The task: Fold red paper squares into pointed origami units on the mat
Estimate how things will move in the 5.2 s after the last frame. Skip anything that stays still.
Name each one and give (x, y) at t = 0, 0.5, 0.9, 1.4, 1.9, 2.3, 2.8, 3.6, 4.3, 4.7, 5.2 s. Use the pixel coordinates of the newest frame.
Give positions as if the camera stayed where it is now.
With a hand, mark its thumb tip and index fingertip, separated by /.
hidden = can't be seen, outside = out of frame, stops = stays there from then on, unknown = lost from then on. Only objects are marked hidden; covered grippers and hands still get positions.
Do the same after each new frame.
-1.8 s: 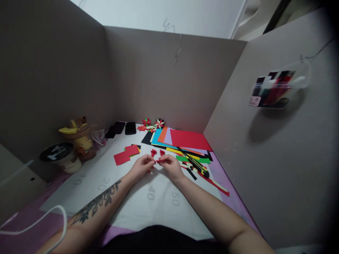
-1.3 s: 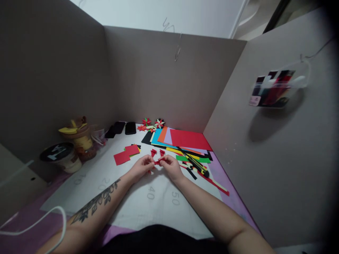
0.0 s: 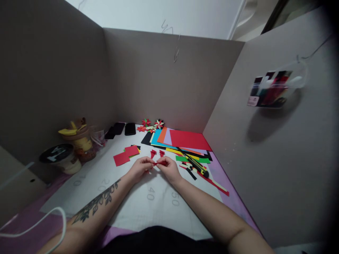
right hand: (157, 165)/(158, 163) (157, 165)/(158, 164) (157, 165)/(158, 165) (158, 164)/(159, 164) (157, 165)/(158, 164) (157, 166)/(156, 164) (158, 168)/(154, 164) (161, 162)/(164, 156) stops

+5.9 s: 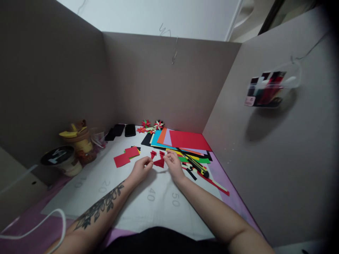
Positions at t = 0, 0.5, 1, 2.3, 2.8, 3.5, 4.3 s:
right hand: (166, 156)/(166, 159) (158, 160)/(160, 164) (159, 160)/(160, 160) (161, 166)/(158, 164) (160, 162)/(160, 162) (162, 160)/(165, 160) (158, 163)/(162, 161)

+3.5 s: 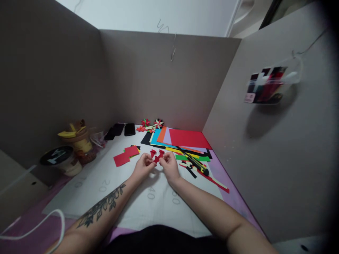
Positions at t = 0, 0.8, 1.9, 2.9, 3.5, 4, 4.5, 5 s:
right hand: (161, 159)/(164, 158) (158, 162)/(161, 160) (157, 162)/(157, 166) (160, 164)/(154, 161) (159, 160)/(157, 160) (157, 162)/(160, 161) stops

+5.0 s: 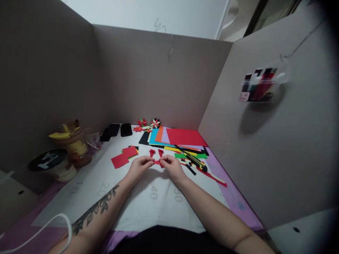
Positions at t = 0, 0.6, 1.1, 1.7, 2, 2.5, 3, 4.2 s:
left hand: (154, 162)/(154, 161) (156, 165)/(157, 164) (157, 166)/(158, 167) (156, 163)/(156, 164) (156, 162)/(156, 164) (157, 163)/(158, 164) (156, 163)/(157, 165) (150, 158)/(149, 162)

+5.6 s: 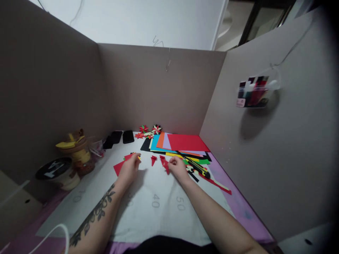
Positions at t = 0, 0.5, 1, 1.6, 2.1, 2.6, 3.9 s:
folded red paper unit: (166, 167) (169, 163) stops
red paper square: (119, 169) (124, 167) (122, 162) (149, 168) (152, 170) (154, 171) (158, 173)
left hand: (138, 162)/(140, 156) (125, 169)/(125, 166) (123, 165)/(123, 160) (151, 168)/(153, 164) (152, 169)/(154, 165) (154, 171)/(154, 168) (156, 173)/(153, 176)
right hand: (169, 165)/(170, 163) (173, 162)/(171, 162) (166, 170)/(160, 169) (160, 175)/(154, 170) (162, 173)/(156, 173) (160, 169)/(161, 170) (161, 170)/(164, 172)

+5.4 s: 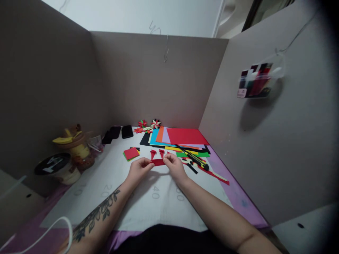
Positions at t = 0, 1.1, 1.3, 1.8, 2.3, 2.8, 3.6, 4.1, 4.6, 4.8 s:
red paper square: (158, 162) (158, 166) (157, 167) (158, 163) (153, 166) (152, 172) (155, 172) stops
right hand: (164, 158)/(165, 161) (163, 162)/(162, 163) (162, 163)/(161, 165) (157, 165)/(158, 167) (158, 168)/(157, 170) (156, 171)/(154, 173) (158, 169)/(156, 172) (160, 165)/(158, 166) (161, 167)/(160, 170) (159, 167)/(157, 169)

